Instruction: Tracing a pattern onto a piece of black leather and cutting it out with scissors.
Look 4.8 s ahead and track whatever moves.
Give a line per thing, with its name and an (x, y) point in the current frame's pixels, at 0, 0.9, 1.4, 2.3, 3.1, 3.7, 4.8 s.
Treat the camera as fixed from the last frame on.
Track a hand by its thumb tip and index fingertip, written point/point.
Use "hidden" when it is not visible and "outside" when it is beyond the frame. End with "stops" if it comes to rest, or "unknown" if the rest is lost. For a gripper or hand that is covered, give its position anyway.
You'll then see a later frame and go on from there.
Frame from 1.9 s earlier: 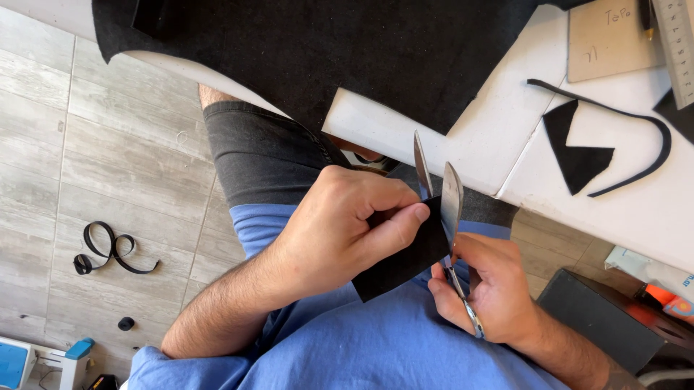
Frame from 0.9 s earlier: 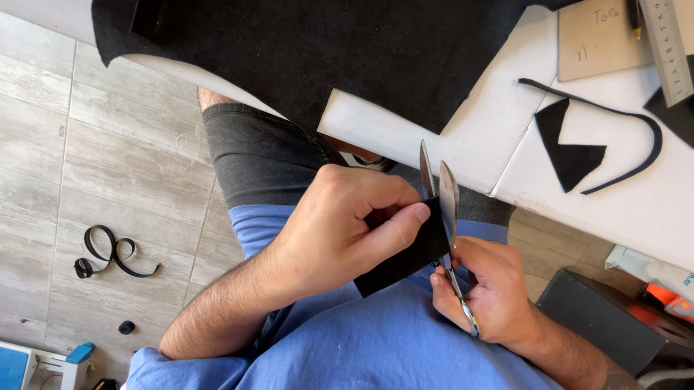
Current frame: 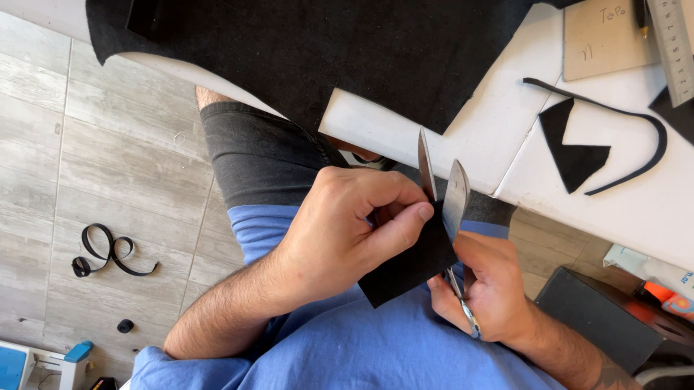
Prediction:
large metal scissors: (449, 260) (453, 223) (458, 211) (459, 248) (453, 244) (448, 241) (523, 226)
small rectangular black leather piece: (412, 258) (451, 263) (457, 262) (444, 229) (419, 242) (414, 242) (427, 275)
left hand: (424, 209)/(420, 222) (433, 214)/(401, 235) (436, 213)/(411, 236) (425, 195)/(420, 200) (430, 200)/(407, 213) (428, 204)/(401, 217) (457, 264)/(434, 247)
right hand: (433, 270)/(459, 279) (433, 264)/(459, 273) (434, 224)/(452, 233) (438, 273)/(443, 281) (437, 264)/(452, 273) (440, 261)/(451, 270) (468, 273)/(471, 219)

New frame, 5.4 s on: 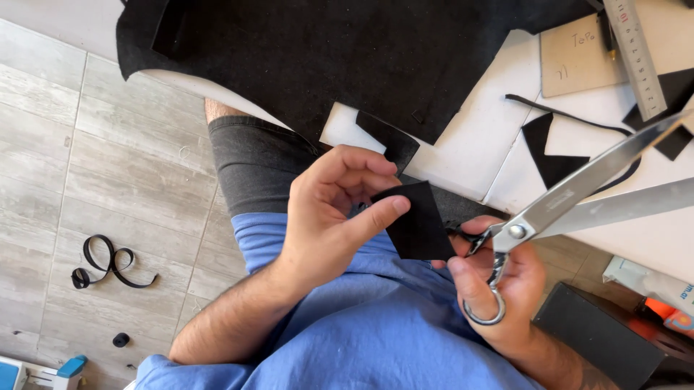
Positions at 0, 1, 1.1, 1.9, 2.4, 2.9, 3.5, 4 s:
large metal scissors: (520, 230) (540, 193) (563, 193) (518, 212) (454, 244) (428, 247) (427, 245) (496, 221)
small rectangular black leather piece: (418, 223) (424, 231) (437, 226) (447, 203) (408, 160) (422, 158) (419, 158) (407, 237)
left hand: (406, 202)/(391, 173) (405, 259)/(420, 198) (416, 290)/(430, 215) (439, 218)/(429, 234) (395, 186)/(379, 165) (405, 185)/(388, 169) (399, 183)/(385, 162) (383, 232)/(390, 210)
right hand: (453, 261)/(468, 230) (471, 236)/(483, 200) (487, 230)/(497, 198) (443, 247)/(463, 215) (436, 282)/(426, 249) (415, 276)/(410, 253) (415, 275)/(410, 253) (463, 273)/(453, 222)

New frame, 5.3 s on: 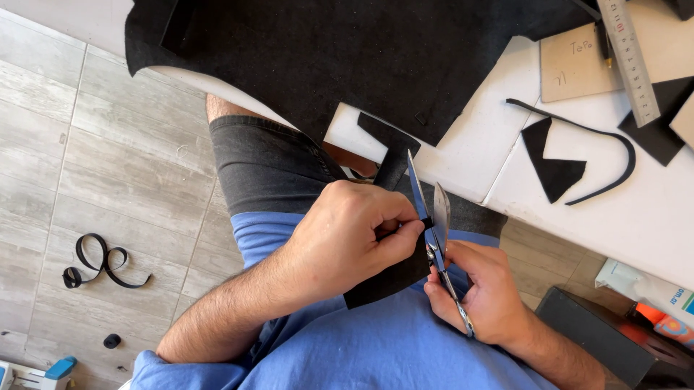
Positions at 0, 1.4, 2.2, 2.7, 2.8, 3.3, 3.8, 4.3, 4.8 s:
large metal scissors: (436, 247) (434, 249) (439, 257) (470, 249) (475, 244) (495, 217) (527, 184) (459, 250) (553, 206)
small rectangular black leather piece: (390, 273) (386, 274) (384, 275) (419, 228) (433, 226) (436, 213) (424, 217) (405, 208) (447, 195)
left hand: (415, 225)/(399, 236) (409, 227)/(391, 239) (407, 227)/(399, 236) (405, 189)/(407, 197) (410, 191)/(411, 197) (441, 228)/(432, 211) (443, 229)/(433, 207) (419, 221)/(420, 178) (448, 248)/(434, 217)
right hand: (428, 278)/(435, 280) (428, 272)/(439, 280) (434, 281)/(432, 278) (437, 289)/(440, 249) (433, 287)/(431, 263) (462, 251)/(467, 219) (476, 226)/(480, 192) (439, 281)/(430, 250) (480, 236)/(499, 200)

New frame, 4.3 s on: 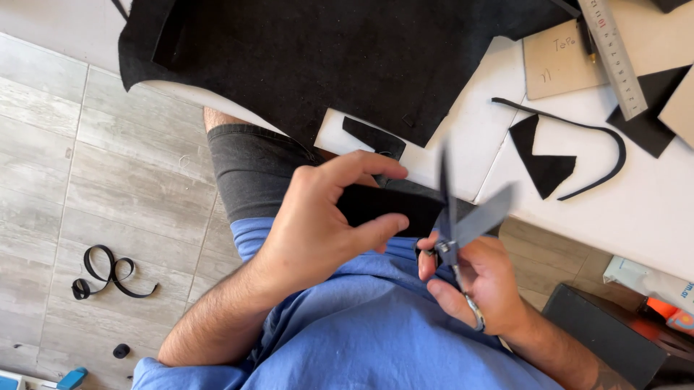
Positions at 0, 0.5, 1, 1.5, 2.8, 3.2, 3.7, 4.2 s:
large metal scissors: (448, 248) (538, 201) (526, 213) (421, 246) (420, 237) stops
small rectangular black leather piece: (390, 209) (432, 194) (442, 181) (382, 125) (413, 150) (414, 152) (415, 154) (419, 162)
left hand: (404, 221)/(404, 179) (433, 246)/(418, 217) (428, 206)/(412, 227) (381, 163)/(372, 181) (403, 183)/(396, 178) (400, 184)/(393, 183) (401, 186)/(392, 184) (408, 195)/(395, 196)
right hand: (429, 279)/(420, 249) (467, 234)/(486, 197) (448, 234)/(471, 209) (408, 282)/(401, 257) (411, 258)/(408, 245) (415, 259)/(407, 248) (414, 263)/(407, 254) (414, 259)/(407, 244)

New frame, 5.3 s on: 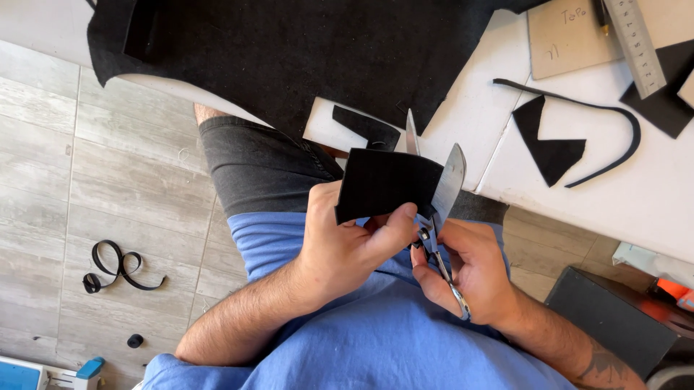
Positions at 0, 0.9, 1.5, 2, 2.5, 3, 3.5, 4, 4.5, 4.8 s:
large metal scissors: (429, 235) (433, 241) (427, 244) (427, 244) (428, 242) (433, 239) (491, 224) (522, 208) (538, 199) (556, 199)
small rectangular black leather piece: (388, 185) (393, 191) (373, 200) (387, 204) (388, 204) (393, 207) (384, 190) (408, 209) (408, 205) (405, 212)
left hand: (410, 204)/(383, 235) (412, 206)/(378, 234) (417, 197)/(401, 240) (413, 185)/(399, 229) (415, 187)/(412, 212) (418, 191)/(417, 213) (409, 177)/(413, 179) (418, 201)/(398, 245) (370, 212)/(389, 149) (364, 225)/(375, 178)
right hand: (420, 261)/(423, 262) (421, 256)/(422, 258) (419, 262)/(414, 257) (413, 253)/(412, 251) (420, 253)/(413, 249) (422, 253)/(419, 255) (451, 252)/(451, 219) (451, 237)/(475, 199) (467, 228)/(485, 195) (483, 219)/(500, 193)

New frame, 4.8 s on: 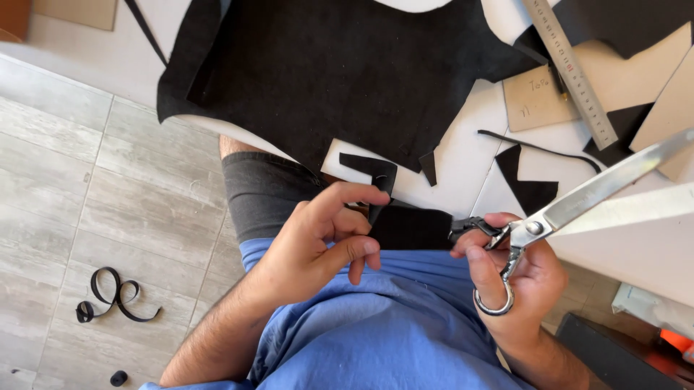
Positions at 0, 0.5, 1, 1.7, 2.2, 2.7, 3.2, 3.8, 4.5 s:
large metal scissors: (535, 227) (495, 252) (470, 248) (443, 253) (457, 273) (483, 308) (466, 271) (466, 263) (465, 262)
small rectangular black leather piece: (410, 227) (394, 77) outside hidden hidden hidden hidden hidden hidden
large black leather sheet: (342, 82) (342, 82) (342, 82) (342, 82) (382, 115) (415, 130) (426, 148) (425, 149) (415, 148)
left hand: (374, 242)/(384, 203) outside (234, 106)/(216, 88) (385, 201)/(368, 180) (377, 191)/(390, 234) (428, 208)/(429, 244) (439, 231)/(437, 270) (438, 236)/(435, 275) (430, 238)/(423, 280)
right hand: (474, 244)/(489, 223) (449, 272)/(457, 245) (436, 265)/(442, 241) (420, 279)/(422, 256) (440, 302)/(437, 283) (471, 340)/(467, 321) (453, 298)/(452, 290) (453, 291)/(451, 280) (455, 291)/(451, 280)

